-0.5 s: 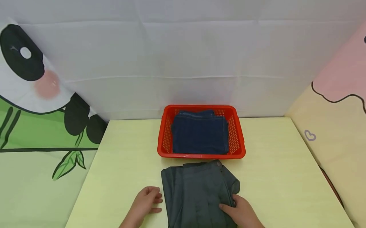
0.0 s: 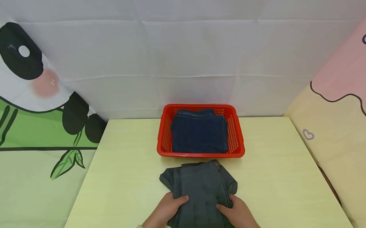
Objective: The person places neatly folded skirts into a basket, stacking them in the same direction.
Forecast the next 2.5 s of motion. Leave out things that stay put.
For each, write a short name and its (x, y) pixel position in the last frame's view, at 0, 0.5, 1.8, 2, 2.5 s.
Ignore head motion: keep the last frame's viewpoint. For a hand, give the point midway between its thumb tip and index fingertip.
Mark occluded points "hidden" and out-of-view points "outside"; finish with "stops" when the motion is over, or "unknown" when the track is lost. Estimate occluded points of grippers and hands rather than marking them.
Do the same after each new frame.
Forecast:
folded gray pleated skirt: (199, 196) (198, 198) (201, 150) (202, 133) (199, 125)
left hand: (180, 193) (178, 195) (182, 146) (182, 128) (179, 123)
right hand: (214, 200) (210, 201) (217, 157) (216, 139) (212, 129)

